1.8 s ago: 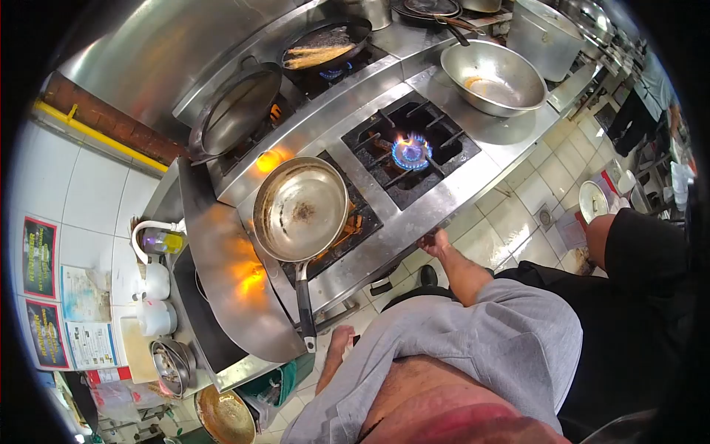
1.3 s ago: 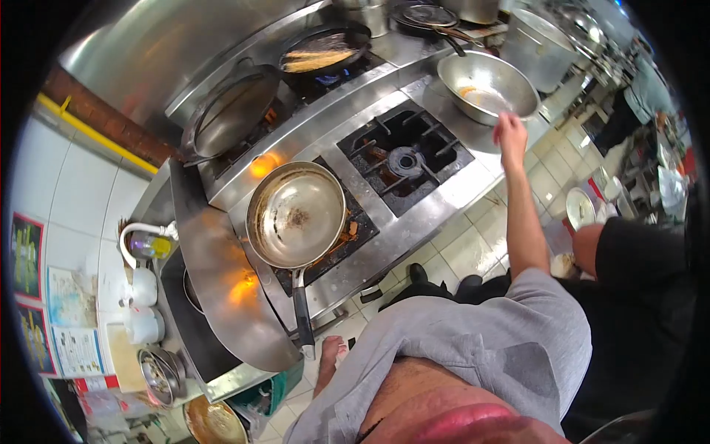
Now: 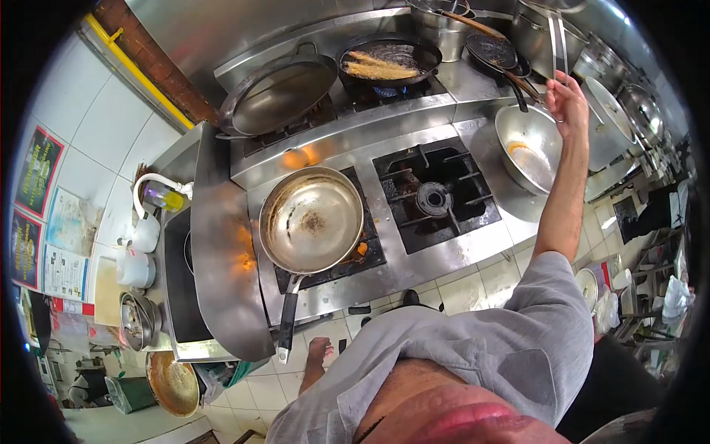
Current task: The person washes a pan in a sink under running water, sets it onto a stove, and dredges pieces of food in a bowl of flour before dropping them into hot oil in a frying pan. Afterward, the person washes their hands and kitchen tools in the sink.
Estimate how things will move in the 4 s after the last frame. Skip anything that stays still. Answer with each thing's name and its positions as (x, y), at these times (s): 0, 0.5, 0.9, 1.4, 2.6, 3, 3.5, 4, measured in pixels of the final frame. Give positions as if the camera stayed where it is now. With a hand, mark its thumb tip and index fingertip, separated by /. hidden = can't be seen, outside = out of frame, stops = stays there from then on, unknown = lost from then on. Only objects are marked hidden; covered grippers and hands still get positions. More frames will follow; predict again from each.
round mesh skimmer with long handle: (493, 52) (377, 49) (369, 41) (396, 15) (504, 59) hidden hidden hidden
left hand: (330, 341)/(329, 338) (321, 342)/(320, 341) (326, 347)/(326, 345) (331, 338)/(329, 337) (326, 333)/(325, 334) (327, 340)/(326, 338) (357, 357)/(357, 357) (392, 392)/(390, 394)
right hand: (554, 78)/(552, 71) (477, 89)/(474, 87) (458, 82)/(454, 80) (467, 82)/(462, 77) (538, 87)/(546, 87) (494, 209)/(505, 205) outside outside

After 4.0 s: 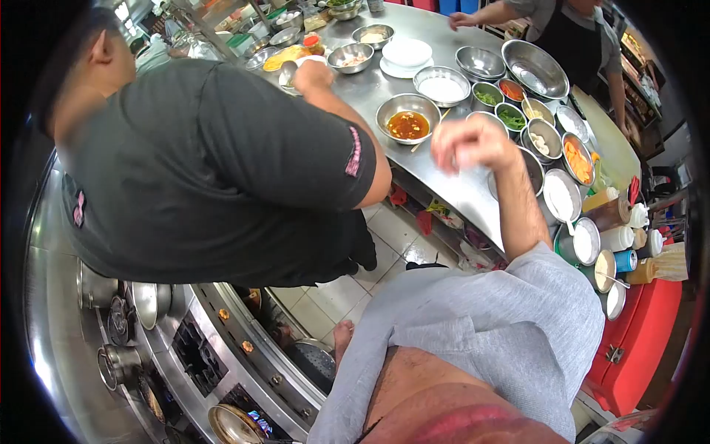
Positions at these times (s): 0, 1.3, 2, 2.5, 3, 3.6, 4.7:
small steel bowl of flour: (373, 37) (429, 15) (239, 404) (184, 406) (175, 404) (148, 388) (156, 388)
flour-coated food slice: hidden hidden hidden hidden (179, 397) (141, 384) (131, 388)
left hand: (349, 325)/(348, 328) (345, 283)/(345, 284) (243, 410)/(242, 375) (194, 426)/(188, 413) (183, 422)/(179, 408) (154, 403)/(154, 393) (165, 401)/(165, 392)
right hand: (458, 163)/(435, 154) (450, 23)/(450, 20) (237, 360)/(232, 346) (164, 392)/(152, 391) (172, 384)/(174, 410) (137, 377)/(136, 382) (157, 378)/(159, 394)

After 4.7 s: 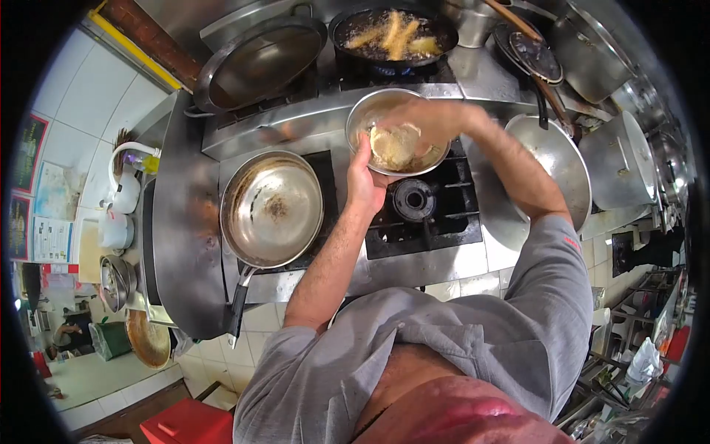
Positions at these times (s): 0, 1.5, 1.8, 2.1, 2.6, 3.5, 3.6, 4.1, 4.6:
small steel bowl of flour: (397, 132) (403, 132) (414, 136) (410, 112) (395, 134) (406, 133) (404, 123) (398, 132) (403, 133)
flour-coated food slice: hidden hidden hidden (405, 72) (370, 42) hidden hidden hidden hidden
flour-coated food slice: hidden hidden hidden hidden hidden (397, 118) (395, 95) (424, 46) hidden
left hand: (358, 137)/(382, 131) (365, 136)/(388, 129) (376, 139)/(395, 132) (371, 118)/(393, 111) (358, 140)/(378, 133) (363, 136)/(392, 129) (363, 127)/(389, 120) (359, 136)/(382, 129) (365, 138)/(383, 130)
right hand: (417, 143)/(382, 123) (387, 139)/(374, 124) (395, 155)/(377, 134) (404, 77)/(392, 55) (369, 43)/(364, 34) (409, 114)/(393, 101) (408, 86)/(395, 78) (427, 36)/(422, 32) (414, 137)/(387, 119)

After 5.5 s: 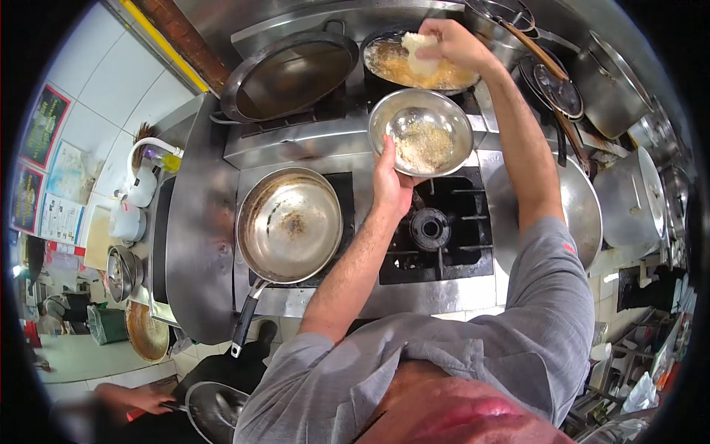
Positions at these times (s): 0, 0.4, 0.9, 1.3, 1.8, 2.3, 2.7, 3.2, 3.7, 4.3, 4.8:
small steel bowl of flour: (420, 133) (414, 169) (424, 161) (441, 169) (432, 151) (428, 165) (401, 209) (350, 235) (207, 367) (165, 376) (162, 385)
flour-coated food slice: (419, 52) (406, 42) hidden hidden hidden hidden hidden hidden hidden hidden hidden
flour-coated food slice: hidden hidden (415, 172) (441, 183) (441, 137) (426, 40) (409, 44) hidden hidden hidden hidden
left hand: (385, 139)/(403, 132) (377, 167)/(394, 159) (388, 166)/(409, 157) (409, 169)/(427, 164) (406, 155)/(421, 149) (402, 166)/(416, 158) (365, 220)/(382, 206) (293, 301)/(316, 264) (204, 443)/(194, 409) (171, 435)/(159, 404) (171, 431)/(161, 406)
right hand: (418, 56)/(421, 45) (407, 36)/(411, 28) (434, 178)/(406, 163) (454, 191)/(436, 179) (447, 140)/(437, 124) (431, 32)/(431, 26) (412, 31)/(412, 24) (431, 24)/(430, 11) (243, 427)/(227, 412) (189, 385)/(174, 373) (163, 369)/(156, 362)

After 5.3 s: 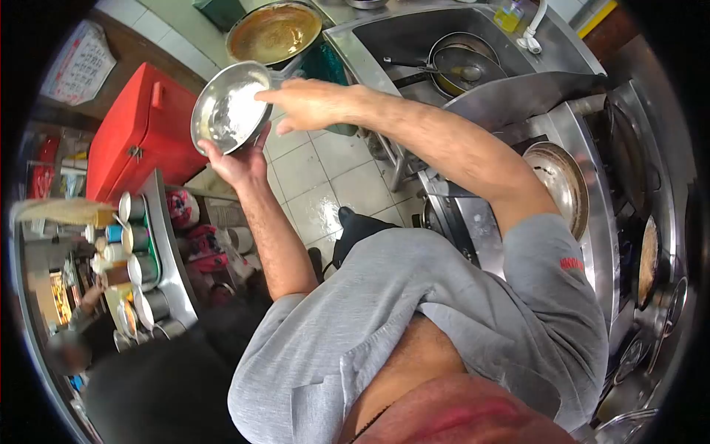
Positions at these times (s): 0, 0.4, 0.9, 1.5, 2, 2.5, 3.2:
small steel bowl of flour: (233, 109) (188, 110) (284, 54) (434, 48) (479, 66) stops
metal tongs: hidden hidden hidden (436, 77) (436, 77) (436, 77) (427, 59)
left hand: (195, 144)/(216, 113) (151, 128)/(170, 116) (164, 105)/(178, 101) (220, 16)/(233, 16) (309, 10)/(317, 14) (418, 40)/(418, 40) (421, 48)/(426, 50)
right hand: (278, 129)/(260, 99) (203, 116)/(208, 100) (289, 39)/(293, 53) (412, 24)/(433, 32) (533, 33)/(537, 47) (530, 45)/(541, 51) (412, 61)/(413, 72)

